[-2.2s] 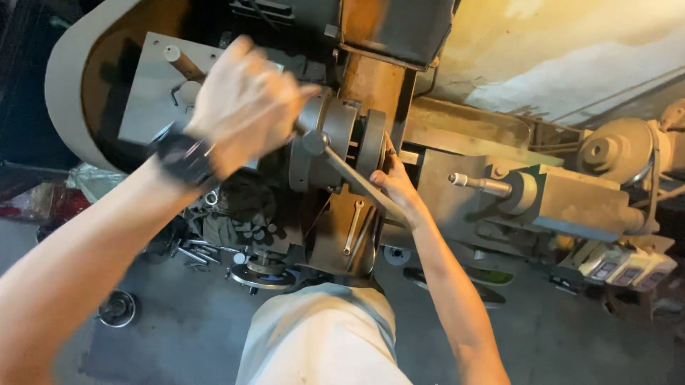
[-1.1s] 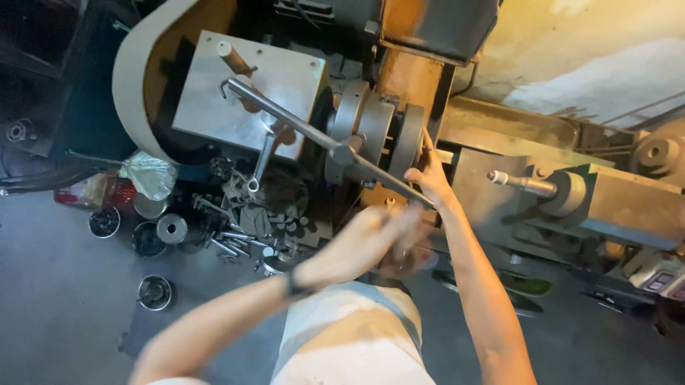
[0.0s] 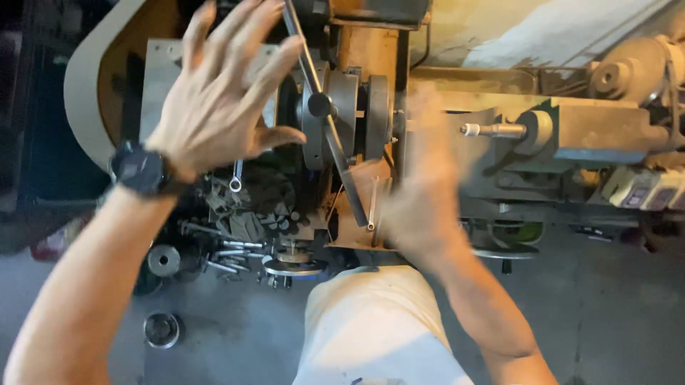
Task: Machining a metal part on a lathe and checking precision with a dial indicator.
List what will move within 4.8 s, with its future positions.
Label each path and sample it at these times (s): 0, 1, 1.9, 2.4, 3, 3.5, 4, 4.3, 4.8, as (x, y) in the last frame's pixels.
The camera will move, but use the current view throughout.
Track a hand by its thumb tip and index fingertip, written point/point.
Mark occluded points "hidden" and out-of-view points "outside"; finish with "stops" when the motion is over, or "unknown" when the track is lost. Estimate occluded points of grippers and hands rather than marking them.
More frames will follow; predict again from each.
T-handle chuck key: (319, 105) (336, 100) (354, 198) stops
dirty grey rag: (255, 198) (255, 198) (255, 198) (255, 198) (202, 235) (404, 258) (388, 176) (382, 179) (385, 191)
lathe chuck: (330, 118) (330, 118) (343, 115) (329, 114) (329, 114) (329, 114) (320, 113) (305, 120) (323, 113)
round metal disc workpiece: (377, 118) (377, 118) (377, 113) (373, 114) (373, 114) (373, 114) (362, 114) (351, 119) (370, 119)
right hand: (360, 168)/(411, 102) (325, 118)/(322, 105) (347, 210)/(345, 195) (364, 235)/(358, 215) (319, 263)/(312, 253) (428, 273)/(404, 205) (381, 169)/(395, 143) (370, 177)/(385, 145) (374, 180)/(379, 154)

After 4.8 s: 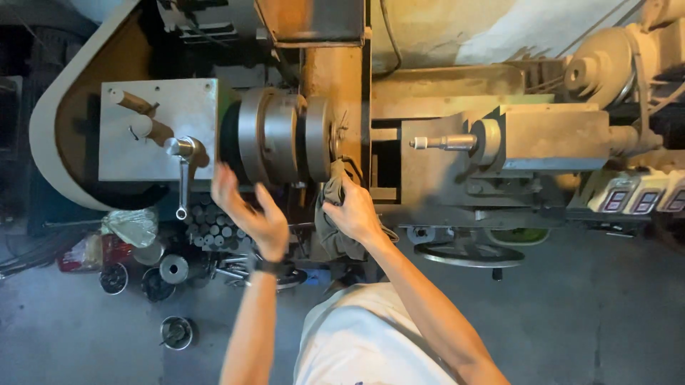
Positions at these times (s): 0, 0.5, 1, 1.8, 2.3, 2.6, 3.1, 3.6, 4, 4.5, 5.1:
dirty grey rag: (336, 214) (326, 225) (323, 227) (190, 233) (233, 239) stops
dial indicator on magnetic stand: (255, 283) (255, 283) (255, 283) (255, 283) (255, 283) (255, 283) (255, 283) (296, 271) (299, 274) (291, 273) (291, 357)
lathe chuck: (270, 136) (271, 141) (276, 153) stops
round metal disc workpiece: (320, 138) (317, 142) (331, 151) stops
left hand: (266, 182)/(243, 168) (259, 162)/(234, 143) (292, 263)/(274, 245) (214, 234)/(168, 241) (229, 375)/(196, 377) outside (241, 332)/(244, 332) (273, 266)/(279, 270) (277, 267)/(281, 268) (260, 279)/(260, 277) (265, 365)/(235, 349)
right hand: (327, 201)/(332, 174) (317, 208)/(323, 187) (308, 215)/(310, 195) (262, 324)/(258, 308) (283, 359)/(279, 352) outside (275, 306)/(277, 305) (268, 250)/(267, 256) (268, 252)/(269, 259) (270, 246)/(273, 254) (260, 310)/(260, 326)

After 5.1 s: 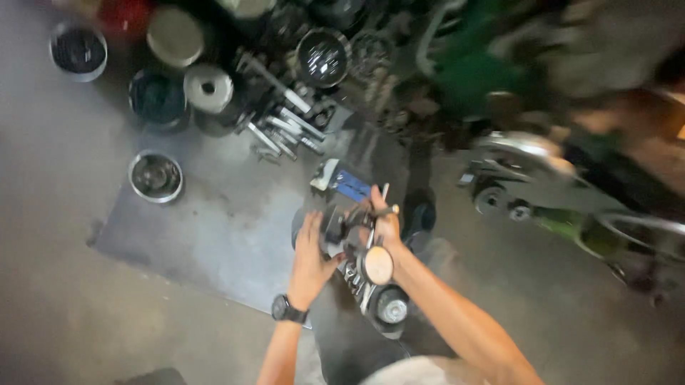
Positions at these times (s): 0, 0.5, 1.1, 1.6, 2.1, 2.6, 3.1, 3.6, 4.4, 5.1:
dial indicator on magnetic stand: (377, 264) outside outside outside outside outside outside outside outside outside
large metal handwheel: (648, 230) (648, 230) (648, 230) (648, 230) (648, 230) (648, 230) (648, 230) (648, 230) (649, 291) (549, 285)
left hand: (344, 254)/(318, 210) (545, 332)/(597, 295) outside (657, 193)/outside (684, 195)/outside (677, 187)/outside (664, 186)/(665, 174) outside outside outside
right hand: (378, 185)/(364, 204) outside outside outside outside outside outside outside (668, 332)/(668, 329) (567, 310)/(556, 317)

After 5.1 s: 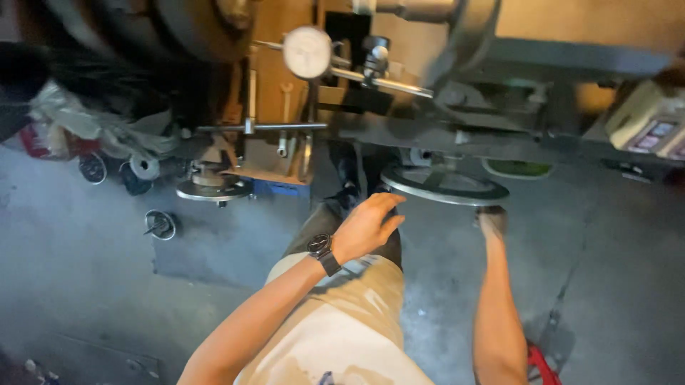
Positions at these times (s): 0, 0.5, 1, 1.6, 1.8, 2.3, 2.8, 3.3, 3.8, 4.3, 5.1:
dial indicator on magnetic stand: (307, 51) (307, 51) (307, 51) (306, 45) (299, 45) (301, 53) (303, 57) (308, 59) (314, 59) (311, 58) (293, 48)
lathe chuck: (123, 24) (123, 24) outside outside outside outside outside stops
round metal disc workpiece: (209, 24) (209, 24) outside outside outside outside outside stops
left hand: (400, 218)/(401, 199) (320, 187)/(326, 174) outside (123, 52)/(49, 24) (124, 49)/(35, 20) outside (255, 122)/(244, 106) (338, 102)/(339, 101) (346, 82)/(349, 74) (345, 75)/(348, 65) (340, 84)/(335, 69)
right hand: (482, 197)/(479, 209) (431, 205)/(428, 219) (357, 185)/(371, 185) (373, 100)/(384, 80) (366, 93)/(387, 48) (374, 92)/(384, 46) (376, 94)/(381, 53) (380, 94)/(384, 52) (379, 92)/(382, 54) (378, 93)/(381, 61) (360, 61)/(384, 33)

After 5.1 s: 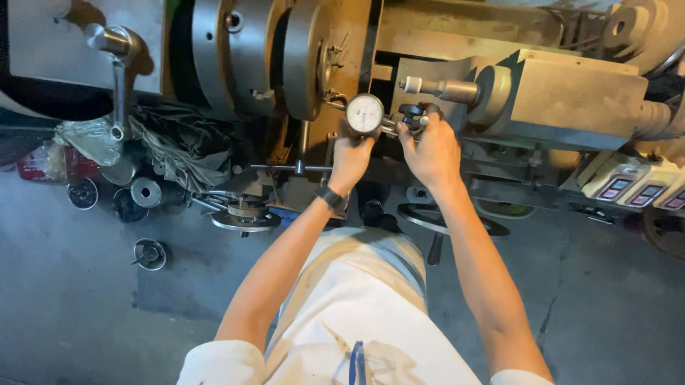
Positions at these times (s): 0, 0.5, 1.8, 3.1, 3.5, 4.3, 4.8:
T-handle chuck key: (300, 166) (300, 166) (300, 166) (300, 166) (311, 160) (335, 226) (318, 232)
lathe chuck: (238, 59) (238, 59) (238, 59) hidden (300, 23) (267, 33) (293, 26)
round metal disc workpiece: (307, 60) (307, 60) (307, 60) hidden (356, 25) (327, 47) (348, 33)
left hand: (374, 136)/(370, 123) (381, 132)/(383, 121) (434, 234)/(435, 222) unknown
right hand: (405, 123)/(425, 105) (402, 120)/(407, 114) (501, 212)/(490, 210) (412, 198)/(429, 186) (309, 175)/(306, 152) (342, 238)/(342, 225) (308, 242)/(307, 222)

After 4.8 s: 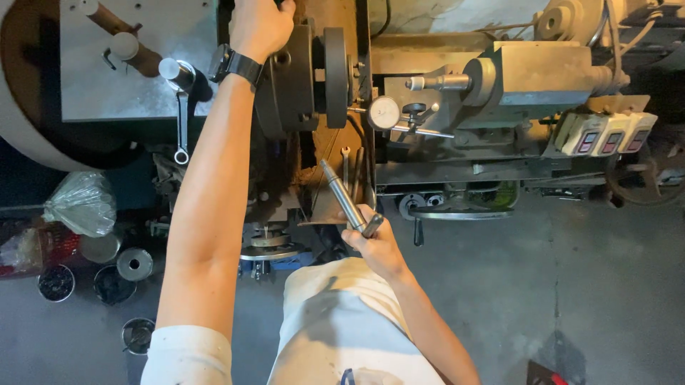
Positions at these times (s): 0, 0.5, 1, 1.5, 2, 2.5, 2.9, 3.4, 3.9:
T-handle chuck key: (359, 219) (342, 195) (320, 181) (315, 180) (375, 193) (427, 133) (427, 132) (434, 135) (425, 134)
left hand: outside (277, 29)/(250, 18) (276, 27)/(250, 13) (273, 27)/(247, 13) (274, 24)/(247, 10) (275, 26)/(249, 12) (274, 27)/(246, 14) stops
right hand: (345, 237)/(341, 221) (325, 210)/(331, 197) (298, 189)/(309, 184) (299, 187)/(310, 185) (360, 199)/(369, 176) (430, 122)/(432, 136) (433, 122)/(432, 137) (438, 126)/(437, 138) (427, 129)/(426, 138)

